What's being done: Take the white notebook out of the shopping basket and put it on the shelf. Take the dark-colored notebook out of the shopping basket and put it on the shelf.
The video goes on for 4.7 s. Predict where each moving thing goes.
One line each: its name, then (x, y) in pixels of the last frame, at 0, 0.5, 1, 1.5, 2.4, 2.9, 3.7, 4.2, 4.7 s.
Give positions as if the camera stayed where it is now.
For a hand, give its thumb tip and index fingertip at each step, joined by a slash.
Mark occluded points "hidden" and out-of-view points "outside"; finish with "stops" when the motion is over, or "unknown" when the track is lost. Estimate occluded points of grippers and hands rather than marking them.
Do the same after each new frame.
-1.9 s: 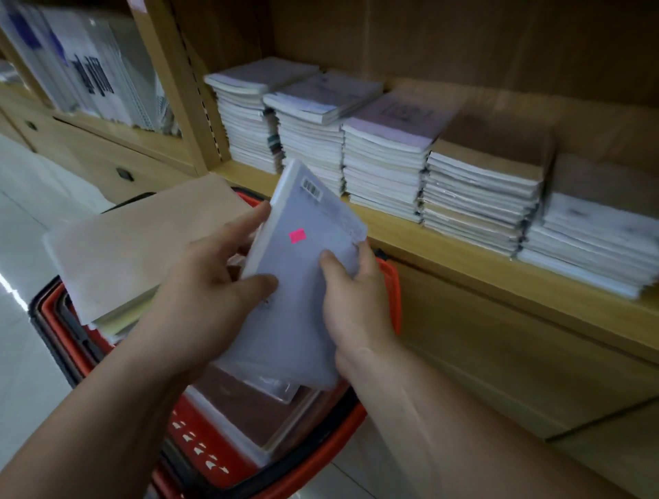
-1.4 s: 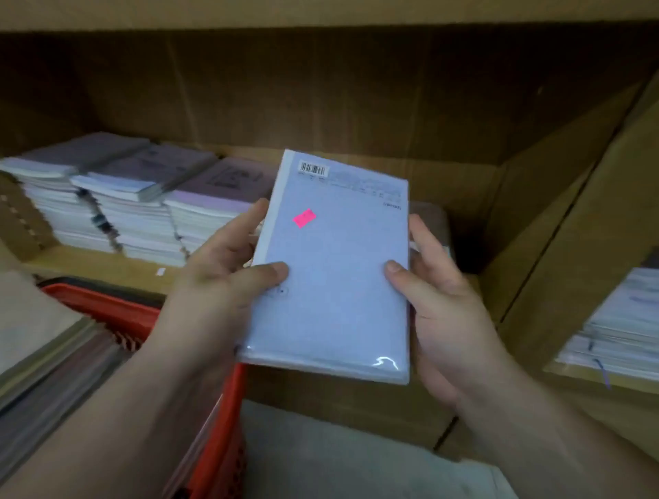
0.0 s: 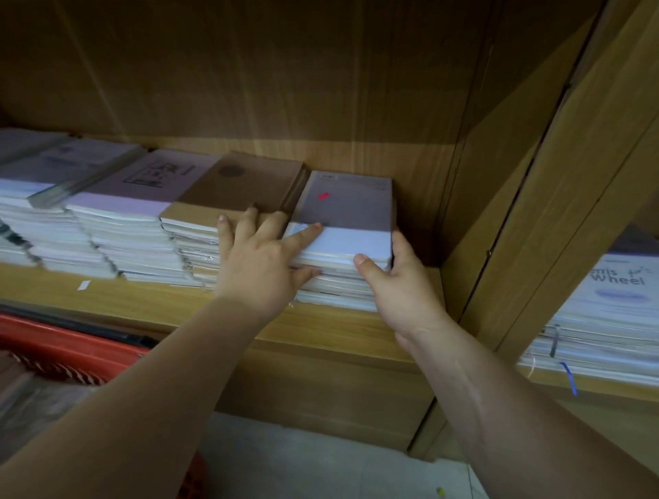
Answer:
dark nusign notebook: (36, 412) (36, 412) (36, 412) (36, 412) (5, 488) outside (338, 218) (342, 201) (348, 234)
left hand: (317, 271)/(313, 227) (201, 385)/(199, 315) outside outside outside outside (298, 260)/(296, 227) (301, 234)/(296, 212) outside
right hand: (358, 252)/(370, 224) (238, 323)/(266, 254) outside outside (45, 468)/(92, 410) (34, 377)/(78, 314) (353, 217)/(367, 198) (333, 253)/(360, 221) outside/(115, 253)

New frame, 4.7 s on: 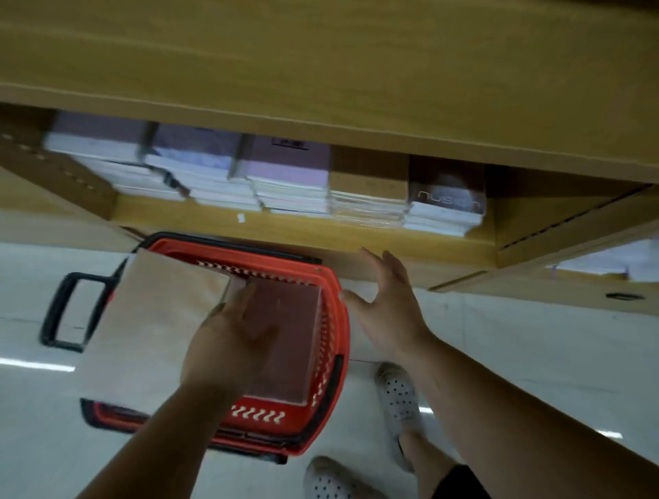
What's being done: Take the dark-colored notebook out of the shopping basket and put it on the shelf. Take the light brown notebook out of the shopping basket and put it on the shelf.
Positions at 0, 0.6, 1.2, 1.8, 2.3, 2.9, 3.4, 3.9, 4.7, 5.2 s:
light brown notebook stack: (152, 329) (152, 329) (154, 327) (145, 333) (131, 345) outside hidden outside outside outside
left hand: (277, 324)/(260, 283) (136, 336)/(113, 298) (121, 342)/(103, 294) (109, 341)/(88, 302) (82, 366)/(66, 311) unknown
right hand: (338, 289)/(360, 246) (194, 341)/(220, 305) (170, 350)/(210, 309) (171, 344)/(200, 308) (169, 344)/(183, 311) outside unknown

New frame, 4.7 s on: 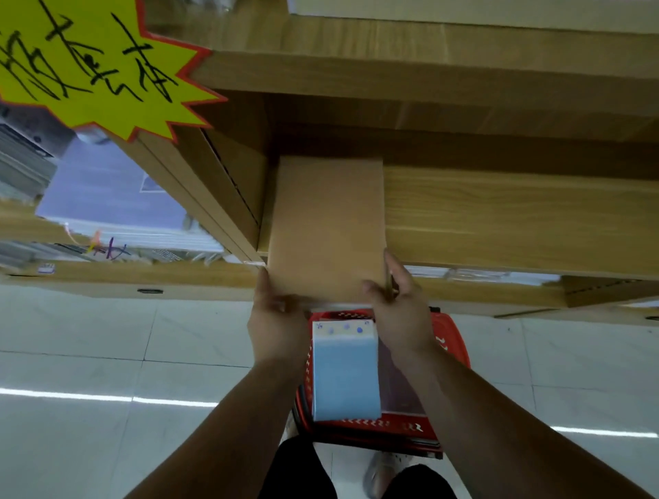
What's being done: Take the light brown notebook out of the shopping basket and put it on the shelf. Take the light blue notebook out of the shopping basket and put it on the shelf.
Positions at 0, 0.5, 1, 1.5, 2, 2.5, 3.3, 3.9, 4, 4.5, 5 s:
light brown notebook stack: (327, 228) (320, 171) (314, 169) (313, 168) (303, 170) stops
light blue notebook stack: (345, 370) (345, 370) (345, 370) (345, 370) (345, 370) (342, 370) (346, 369) (353, 372) (355, 372) (360, 374) (378, 382)
left hand: (293, 302)/(271, 262) (304, 251)/(268, 232) (303, 247)/(288, 220) (299, 259)/(264, 228) (331, 361)/(329, 340) (327, 372)/(318, 341) (330, 373)/(318, 345) (338, 377)/(323, 346) (338, 376)/(325, 346) (346, 374)/(328, 345) (363, 381)/(348, 351)
right hand: (366, 282)/(386, 249) (356, 231)/(370, 205) (355, 232)/(358, 203) (354, 217)/(360, 185) (395, 338)/(399, 314) (367, 369)/(375, 349) (371, 373)/(379, 351) (376, 377)/(385, 357) (378, 376)/(386, 357) (386, 377)/(395, 356) (409, 382)/(413, 363)

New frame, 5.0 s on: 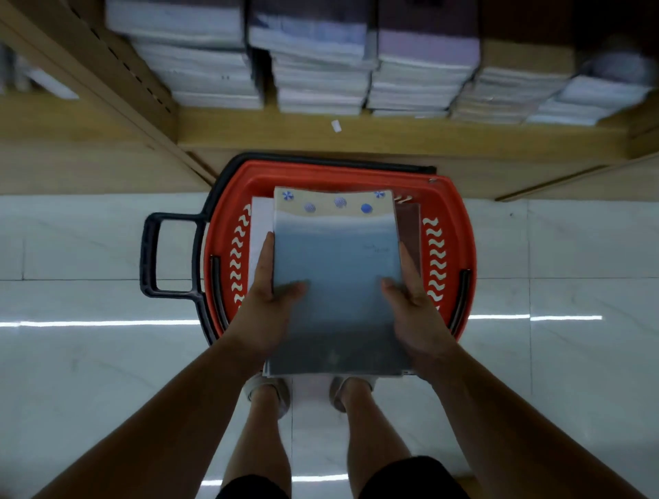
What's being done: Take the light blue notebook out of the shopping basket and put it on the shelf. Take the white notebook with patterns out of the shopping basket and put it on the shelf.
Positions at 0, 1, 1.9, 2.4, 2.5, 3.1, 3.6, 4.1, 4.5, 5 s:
light blue notebook stack: (336, 281) outside outside outside outside outside stops
white moon-pattern notebook stack: (262, 231) (262, 231) (262, 231) (262, 231) (262, 231) (262, 231) (262, 231) (298, 261) stops

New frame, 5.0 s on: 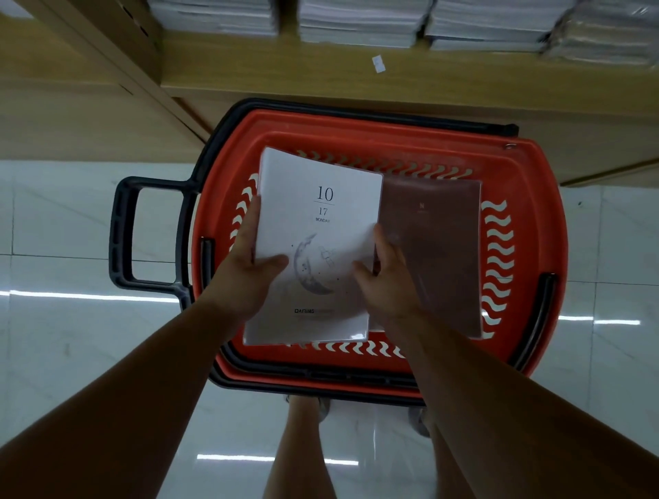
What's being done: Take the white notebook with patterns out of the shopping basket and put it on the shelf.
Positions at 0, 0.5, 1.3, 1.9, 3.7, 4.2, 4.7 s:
white moon-pattern notebook stack: (314, 249) (331, 261) hidden hidden hidden hidden hidden
left hand: (283, 258)/(259, 192) (302, 270)/(273, 185) unknown

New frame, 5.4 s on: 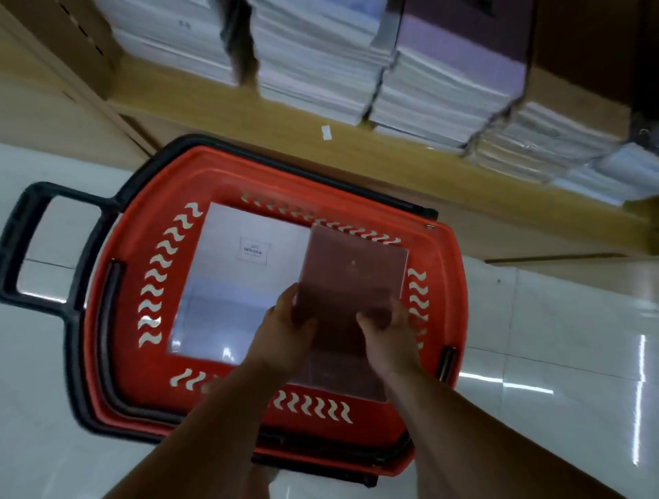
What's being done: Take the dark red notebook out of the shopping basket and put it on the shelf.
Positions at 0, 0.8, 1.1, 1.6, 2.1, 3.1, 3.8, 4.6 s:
dark red notebook: (348, 309) (354, 314) (286, 300) (268, 288) (261, 291) (254, 297) (302, 272) outside
left hand: (314, 315)/(308, 285) (327, 307)/(312, 259) (249, 309)/(236, 248) (203, 291)/(186, 239) (211, 296)/(190, 241) (217, 316)/(187, 231) unknown
right hand: (360, 310)/(387, 286) (353, 314)/(390, 288) (300, 312)/(350, 280) (264, 304)/(302, 260) (260, 312)/(304, 264) (279, 283)/(299, 260) unknown

